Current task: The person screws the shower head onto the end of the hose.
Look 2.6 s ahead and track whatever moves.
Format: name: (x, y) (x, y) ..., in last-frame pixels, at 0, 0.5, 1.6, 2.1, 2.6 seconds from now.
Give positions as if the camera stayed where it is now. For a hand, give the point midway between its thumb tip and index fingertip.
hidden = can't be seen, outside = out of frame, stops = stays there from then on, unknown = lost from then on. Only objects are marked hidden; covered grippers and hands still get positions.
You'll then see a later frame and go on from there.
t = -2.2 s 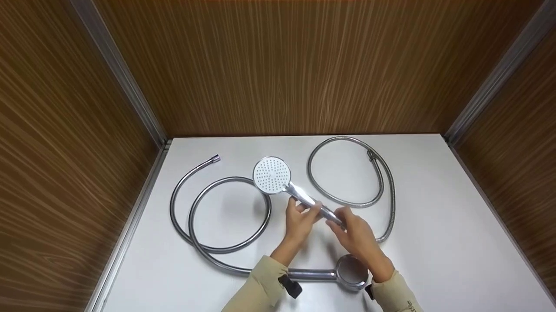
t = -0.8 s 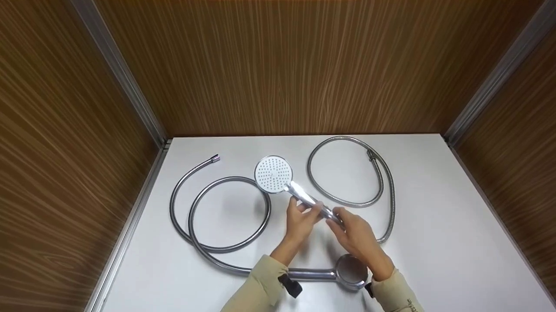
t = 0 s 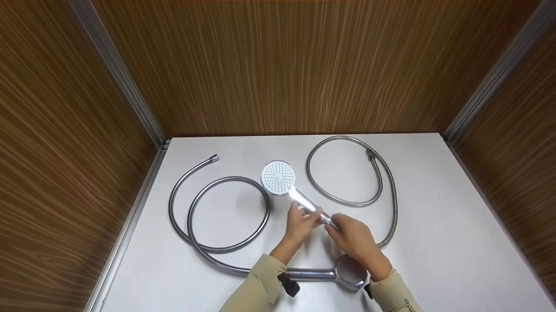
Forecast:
chrome shower head with white spray face: (292, 191) (294, 197) (295, 202) stops

